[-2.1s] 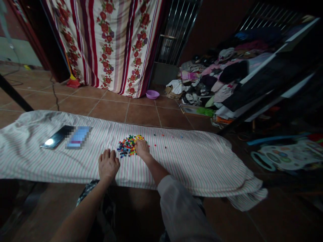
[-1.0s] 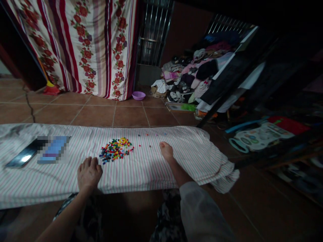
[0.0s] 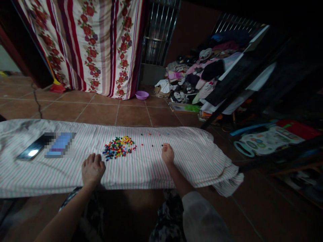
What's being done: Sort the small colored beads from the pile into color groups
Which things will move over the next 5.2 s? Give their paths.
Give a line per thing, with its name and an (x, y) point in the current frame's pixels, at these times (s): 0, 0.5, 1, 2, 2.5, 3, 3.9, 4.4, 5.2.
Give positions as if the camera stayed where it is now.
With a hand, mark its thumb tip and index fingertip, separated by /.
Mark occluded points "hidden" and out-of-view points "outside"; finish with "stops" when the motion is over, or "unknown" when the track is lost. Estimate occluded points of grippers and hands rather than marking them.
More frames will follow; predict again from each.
orange bead: hidden hidden hidden hidden hidden hidden hidden (124, 155) (151, 134)
right hand: (165, 147)/(163, 145) (127, 156)/(125, 156) (123, 156)/(123, 154) (120, 158)/(118, 154) (122, 157)/(120, 155) (121, 158)/(121, 158) (124, 157)/(123, 156) (126, 158)/(123, 156) (154, 135)/(151, 134)

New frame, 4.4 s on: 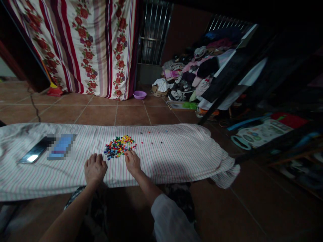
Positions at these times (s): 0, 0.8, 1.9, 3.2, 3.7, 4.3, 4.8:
orange bead: (125, 154) (150, 132) stops
dark blue bead: hidden hidden hidden hidden (128, 139) (168, 142) (168, 142)
right hand: (127, 156)/(124, 154) (153, 133)/(150, 132) (138, 137)/(134, 136) (117, 139)/(116, 140) (128, 139)/(129, 139) (170, 143)/(167, 142) (170, 144)/(166, 142)

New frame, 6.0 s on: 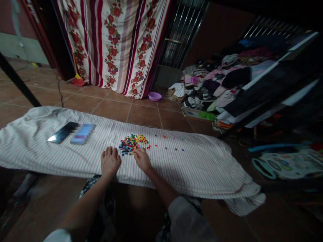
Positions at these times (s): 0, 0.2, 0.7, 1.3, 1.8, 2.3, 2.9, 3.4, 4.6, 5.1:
gray bead: hidden hidden hidden hidden (132, 153) (153, 158) (163, 160) (158, 157) stops
right hand: (136, 154)/(132, 152) (134, 151)/(131, 149) (132, 150)/(129, 148) (131, 152)/(128, 153) (134, 151)/(133, 152) (155, 159)/(153, 159) (165, 162)/(164, 162) (160, 158)/(158, 159) (167, 162)/(166, 156) (134, 166)/(130, 162)

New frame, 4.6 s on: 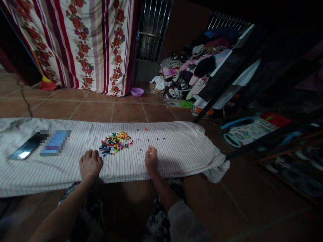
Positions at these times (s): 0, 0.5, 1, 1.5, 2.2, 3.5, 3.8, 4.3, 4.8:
gray bead: hidden hidden hidden hidden (113, 154) (116, 157) (130, 154) (142, 151) hidden
right hand: (149, 152)/(148, 146) (117, 163)/(113, 160) (111, 154)/(111, 151) (108, 154)/(110, 153) (112, 156)/(111, 155) (117, 161)/(115, 159) (130, 156)/(129, 155) (143, 153)/(141, 151) (141, 151)/(139, 149)

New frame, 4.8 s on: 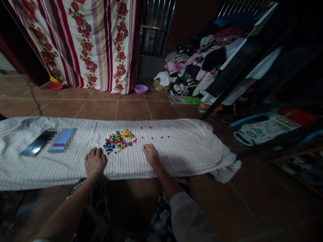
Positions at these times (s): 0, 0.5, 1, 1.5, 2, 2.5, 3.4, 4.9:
right hand: (145, 149)/(143, 148) (147, 149)/(145, 149) (147, 149)/(145, 148) (149, 145)/(147, 144) (128, 149)/(126, 144) (126, 151)/(124, 145) (126, 150)/(125, 146) (110, 147)/(110, 148)

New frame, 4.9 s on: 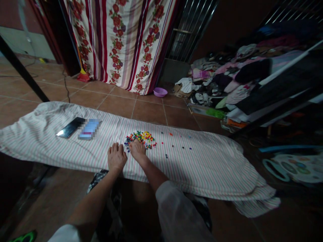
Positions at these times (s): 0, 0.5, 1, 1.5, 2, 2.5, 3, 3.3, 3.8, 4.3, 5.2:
dark blue bead: (190, 148) (190, 148) (190, 148) (190, 148) (190, 148) hidden hidden hidden (192, 149) (196, 150) (197, 150)
black bead: hidden (132, 145) (143, 146) (176, 150) (184, 149) stops
right hand: (130, 146)/(130, 146) (132, 145)/(130, 146) (143, 147)/(142, 145) (176, 153)/(174, 149) (183, 151)/(182, 148) (183, 150)/(182, 148) (181, 149)/(181, 148) (188, 149)/(184, 147) (191, 150)/(189, 149) (196, 151)/(194, 148) (148, 153)/(144, 152)

